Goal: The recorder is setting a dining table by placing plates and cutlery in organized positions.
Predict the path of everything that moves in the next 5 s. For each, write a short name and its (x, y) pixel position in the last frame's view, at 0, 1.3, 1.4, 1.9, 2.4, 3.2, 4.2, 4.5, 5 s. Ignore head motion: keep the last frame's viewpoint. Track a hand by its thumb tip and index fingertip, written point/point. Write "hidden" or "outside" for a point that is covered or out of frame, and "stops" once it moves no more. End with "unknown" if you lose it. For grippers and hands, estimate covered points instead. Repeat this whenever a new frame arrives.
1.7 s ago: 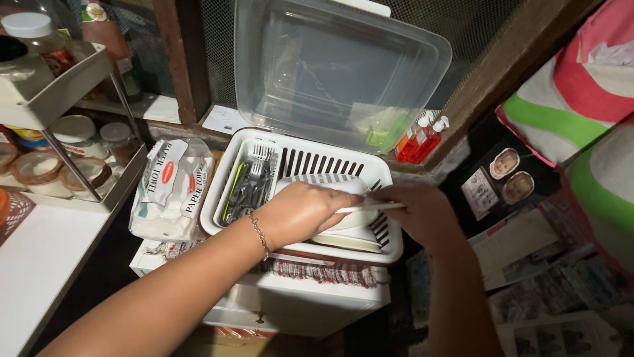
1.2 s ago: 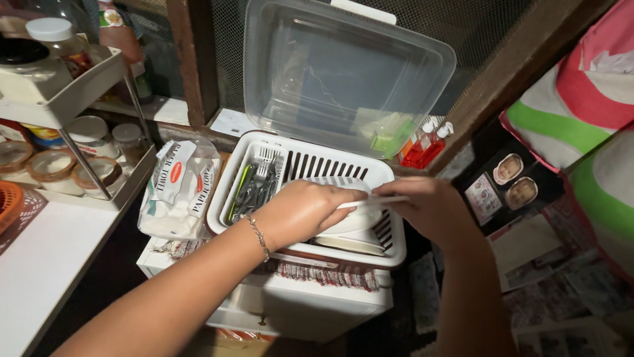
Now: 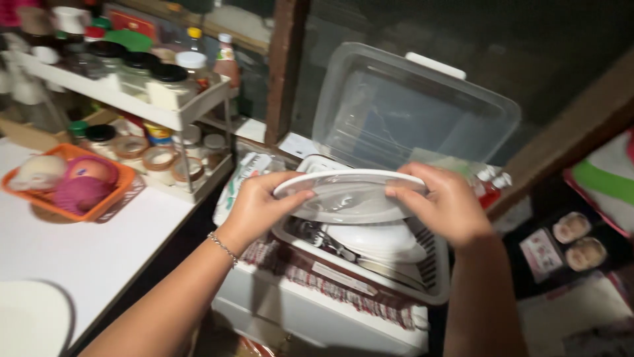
white dinner plate: (350, 195) outside outside outside outside outside outside outside outside
left hand: (309, 196)/(307, 180) outside outside outside outside outside outside outside (111, 211)/(92, 180)
right hand: (390, 191)/(395, 184) (21, 239)/(38, 214) (8, 249)/(19, 220) (10, 273)/(28, 256) (37, 288)/(41, 275) (53, 300)/(55, 287) (77, 294)/(75, 277) (43, 302)/(49, 259) (140, 215)/(144, 169)

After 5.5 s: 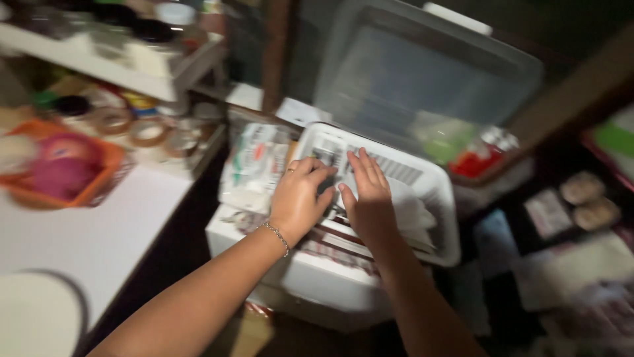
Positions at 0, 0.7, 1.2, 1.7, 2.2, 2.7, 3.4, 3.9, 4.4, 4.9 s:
white dinner plate: hidden hidden hidden hidden hidden hidden (416, 205) (418, 204) (416, 199) (423, 184)
left hand: (331, 191)/(334, 172) (394, 230)/(408, 220) (393, 224)/(405, 218) (402, 208)/(415, 200) (398, 199)/(415, 195) (405, 194)/(419, 192) (402, 195)/(411, 190) (404, 201)/(415, 194) (414, 196)/(416, 188) (406, 181)/(400, 158)
right hand: (341, 188)/(351, 154) (420, 233)/(421, 223) (414, 233)/(423, 228) (419, 219)/(430, 206) (422, 201)/(428, 197) (423, 210)/(424, 204) (407, 228)/(420, 217) (421, 204)/(436, 198) (428, 198)/(428, 191) (453, 184)/(454, 179)

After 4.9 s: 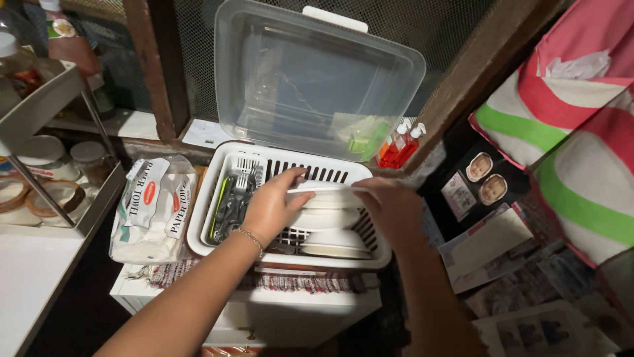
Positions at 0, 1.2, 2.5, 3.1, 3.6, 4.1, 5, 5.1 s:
white dinner plate: (329, 195) (300, 159) outside outside outside outside outside outside
left hand: (312, 195)/(303, 172) (242, 174)/(224, 151) outside outside outside outside outside outside
right hand: (356, 191)/(356, 185) (350, 138)/(348, 121) outside outside outside outside outside outside

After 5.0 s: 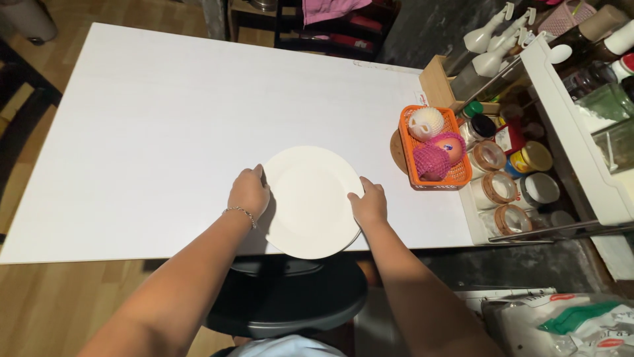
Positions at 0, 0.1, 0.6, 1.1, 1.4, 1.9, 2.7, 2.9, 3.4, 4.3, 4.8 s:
white dinner plate: (310, 201) (311, 202) (304, 201) (301, 201) (297, 201) (291, 188) (285, 110) (285, 101) (281, 87) (280, 66) (281, 65)
left hand: (266, 186)/(260, 176) (266, 187)/(258, 172) (258, 199)/(247, 192) (254, 197)/(236, 191) (251, 197)/(233, 192) (247, 186)/(234, 186) (242, 114)/(232, 114) (244, 107)/(233, 106) (243, 96)/(232, 95) (235, 79)/(233, 70) (234, 80)/(234, 69)
right hand: (350, 196)/(363, 178) (351, 195)/(365, 177) (349, 198)/(360, 182) (341, 213)/(359, 201) (341, 211)/(356, 201) (338, 199)/(353, 188) (327, 129)/(343, 121) (327, 121)/(343, 113) (320, 108)/(334, 103) (317, 91)/(329, 87) (317, 92)/(329, 88)

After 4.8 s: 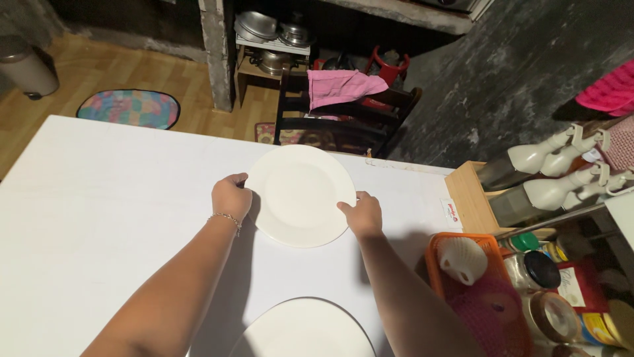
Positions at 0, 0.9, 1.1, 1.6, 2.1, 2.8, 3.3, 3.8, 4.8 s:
white dinner plate: (302, 335) (302, 335) (302, 335) (302, 335) (302, 335) (311, 332) (310, 326) (309, 310) (201, 245)
left hand: (244, 191)/(245, 177) (252, 207)/(233, 183) (250, 219)/(231, 196) (257, 253)/(240, 228) (264, 296)/(252, 275) (258, 315)/(245, 310) (258, 310)/(247, 309) (254, 293)/(240, 295) (128, 230)/(117, 231)
right hand: (339, 206)/(353, 198) (328, 214)/(352, 192) (325, 224)/(347, 201) (320, 258)/(342, 234) (341, 309)/(366, 283) (358, 338)/(381, 317) (359, 329)/(382, 315) (357, 311)/(380, 299) (250, 244)/(277, 230)

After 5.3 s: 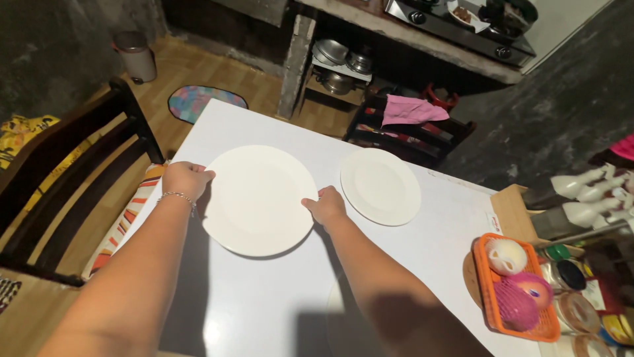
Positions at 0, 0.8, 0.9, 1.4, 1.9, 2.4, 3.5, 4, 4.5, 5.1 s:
white dinner plate: (258, 200) (218, 201) (216, 201) (213, 202) (209, 200) (194, 203) (215, 181) stops
white dinner plate: (380, 186) (380, 186) (380, 186) (380, 186) (380, 186) (380, 186) (373, 185) (369, 179) (371, 176) (367, 166)
white dinner plate: (349, 322) (349, 322) (349, 322) (349, 322) (349, 322) (349, 322) (349, 322) (349, 322) (349, 322) (353, 288)
left hand: (213, 175)/(204, 176) (172, 186)/(169, 183) (168, 187)/(167, 182) (161, 194)/(164, 184) (166, 197)/(160, 191) (151, 204)/(141, 197) (322, 196)/(309, 180) (340, 201)/(335, 200) (339, 207)/(329, 187) (331, 243)/(324, 244)
right hand: (304, 202)/(321, 196) (269, 209)/(280, 203) (267, 208)/(279, 202) (263, 209)/(275, 201) (264, 210)/(272, 195) (250, 216)/(257, 198) (368, 218)/(381, 210) (372, 217)/(382, 216) (376, 223)/(385, 216) (383, 259)/(383, 259)

